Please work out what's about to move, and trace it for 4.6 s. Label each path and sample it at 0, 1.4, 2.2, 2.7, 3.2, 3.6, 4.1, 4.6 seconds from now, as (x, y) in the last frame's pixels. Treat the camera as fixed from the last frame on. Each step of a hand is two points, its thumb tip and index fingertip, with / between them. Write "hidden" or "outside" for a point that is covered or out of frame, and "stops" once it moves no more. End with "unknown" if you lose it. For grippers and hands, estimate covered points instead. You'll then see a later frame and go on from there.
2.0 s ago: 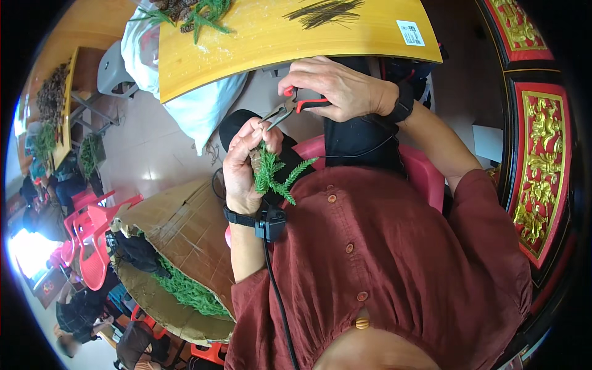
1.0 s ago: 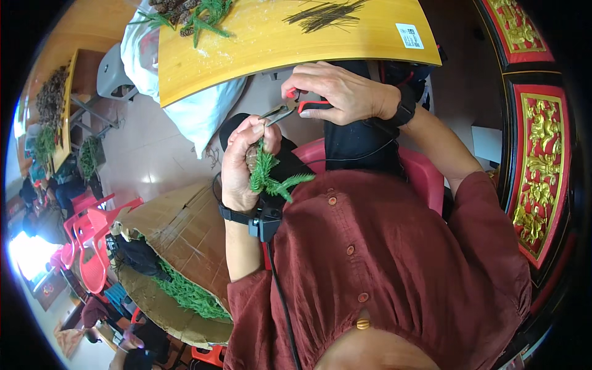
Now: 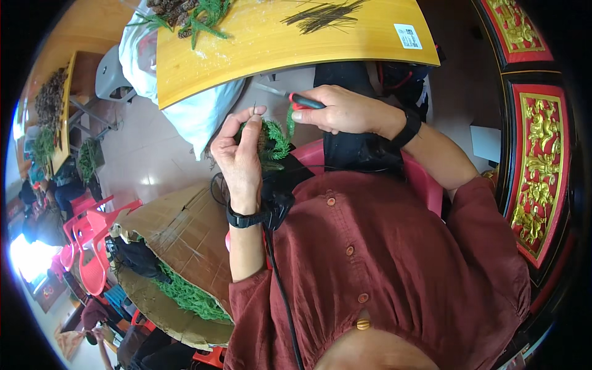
red-handled needle-nose pliers: (293, 97) (280, 106) (298, 115) (296, 115) (299, 111) (299, 107) (296, 114) (301, 102)
green sprig with pine cone attached: (273, 142) (272, 144) (284, 143) (283, 144) (287, 142) (280, 145) (272, 165) (281, 133)
left hand: (255, 115)/(259, 108) (254, 123)/(261, 116) (262, 119)/(275, 119) (260, 118)/(273, 117) (264, 117)/(274, 115) (258, 120)/(267, 118) (266, 133)/(275, 134) (257, 115)/(262, 116)
right hand: (298, 119)/(302, 112) (301, 98)/(301, 88) (317, 134)/(309, 123) (313, 132)/(314, 122) (311, 127)/(312, 117) (313, 122)/(310, 111) (307, 123)/(293, 109) (312, 118)/(305, 107)

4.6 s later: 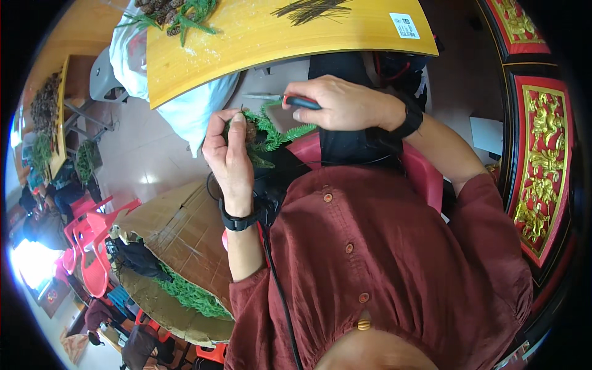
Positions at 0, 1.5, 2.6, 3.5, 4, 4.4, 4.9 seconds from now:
red-handled needle-nose pliers: (286, 99) outside outside (398, 7) stops
small brown pine cone: hidden hidden hidden outside outside (233, 50) (224, 70)
left hand: (237, 116)/(244, 117) (223, 113)/(201, 96) (264, 86)/(250, 75) outside outside (211, 53)/(220, 48) (210, 81)/(213, 58)

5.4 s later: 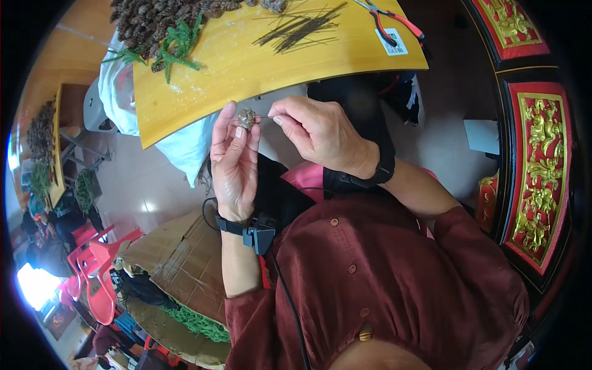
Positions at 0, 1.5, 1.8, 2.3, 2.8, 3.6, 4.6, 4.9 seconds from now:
small brown pine cone: (246, 118) (267, 111) (265, 110) (268, 110) (269, 109) (261, 110) (277, 108) (272, 112)
thin dark wire: (263, 117) (283, 111) (282, 110) (282, 110) (285, 109) (285, 102) (288, 105) (284, 107)
left hand: (239, 131)/(234, 106) (262, 118)/(255, 97) (263, 120)/(253, 98) (267, 119)/(256, 98) (271, 119)/(259, 98) (254, 118)/(253, 100) (267, 113)/(271, 97) (261, 112)/(268, 100)
right hand: (281, 119)/(277, 113) (295, 114)/(292, 107) (295, 114)/(292, 107) (295, 114)/(292, 108) (296, 113)/(295, 107) (298, 107)/(303, 104) (297, 112)/(305, 111) (296, 112)/(303, 111)

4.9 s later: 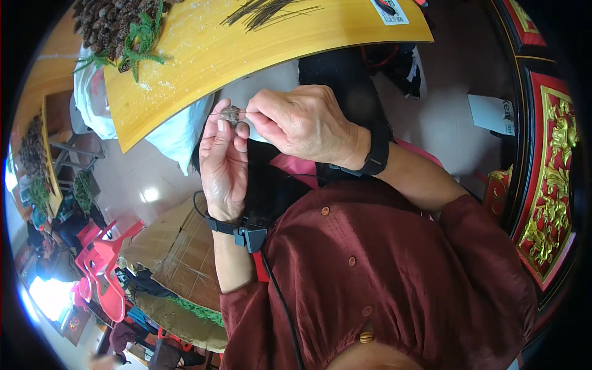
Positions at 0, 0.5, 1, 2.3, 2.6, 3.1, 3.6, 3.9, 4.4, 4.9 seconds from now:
small brown pine cone: (230, 116) (226, 122) (231, 122) (248, 118) (231, 121) (235, 124) (242, 126) (245, 127) (240, 130) (261, 130)
thin dark wire: (239, 112) (235, 119) (241, 119) (248, 115) (242, 118) (230, 119) (231, 119) (234, 119) (243, 119) (250, 105)
left hand: (213, 120)/(225, 100) (210, 125)/(224, 103) (216, 124)/(232, 105) (231, 118)/(235, 103) (214, 122)/(220, 109) (212, 126)/(223, 110) (222, 126)/(234, 109) (225, 126)/(238, 113) (222, 124)/(235, 117) (249, 118)/(250, 104)
right hand: (257, 115)/(264, 115) (254, 123)/(259, 122) (256, 120)/(266, 121) (263, 114)/(274, 115) (259, 118)/(269, 119) (259, 119)/(269, 118) (263, 116)/(265, 111) (264, 107)/(268, 102) (273, 95)/(267, 90) (254, 113)/(256, 116)

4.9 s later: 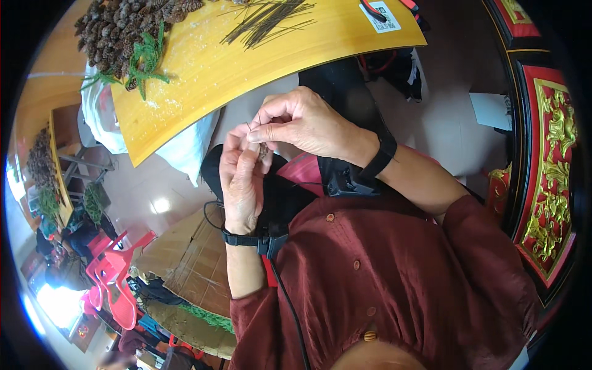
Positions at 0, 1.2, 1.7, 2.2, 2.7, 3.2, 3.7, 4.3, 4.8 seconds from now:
small brown pine cone: (261, 150) hidden (243, 161) (252, 160) (248, 147) (253, 147) (258, 148) (238, 152) (219, 154)
thin dark wire: (250, 129) hidden (244, 150) hidden hidden hidden (262, 135) (233, 134) (212, 142)
left hand: (250, 140)/(250, 127) (246, 149)/(257, 151) (240, 151)/(248, 155) (246, 154)/(256, 146) (253, 146)/(247, 139) (249, 149)/(260, 142) (265, 145)/(264, 138) (237, 148)/(227, 131) (223, 152)/(201, 133)
right hand: (254, 136)/(256, 138) (252, 132)/(253, 128) (250, 147)/(250, 144) (262, 148)/(255, 147) (267, 135)/(275, 138) (264, 146)/(256, 141) (268, 133)/(264, 127) (246, 136)/(243, 134) (227, 126)/(225, 131)

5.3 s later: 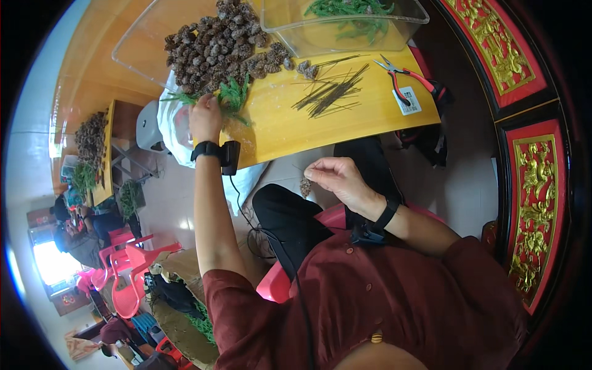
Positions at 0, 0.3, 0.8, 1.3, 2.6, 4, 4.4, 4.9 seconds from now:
small brown pine cone: (305, 187) (308, 184) (308, 191) (304, 203) (319, 188) (310, 187) (308, 185) hidden
green pine sprig: (233, 97) (236, 96) (241, 111) (291, 176) (302, 170) (299, 184) (304, 177) (301, 175)
left hand: (215, 98)/(209, 96) (219, 96)/(212, 96) (231, 128)/(226, 127) (280, 185)/(279, 177) (297, 180)/(300, 176) (293, 183)/(299, 178) (296, 185)/(300, 180) (299, 188)/(299, 185)
right hand: (308, 172)/(305, 175) (309, 170)/(306, 173) (309, 177)/(306, 179) (304, 191)/(304, 187) (318, 177)/(321, 176) (312, 190)/(315, 176) (310, 188)/(316, 174) (307, 194)/(313, 176)

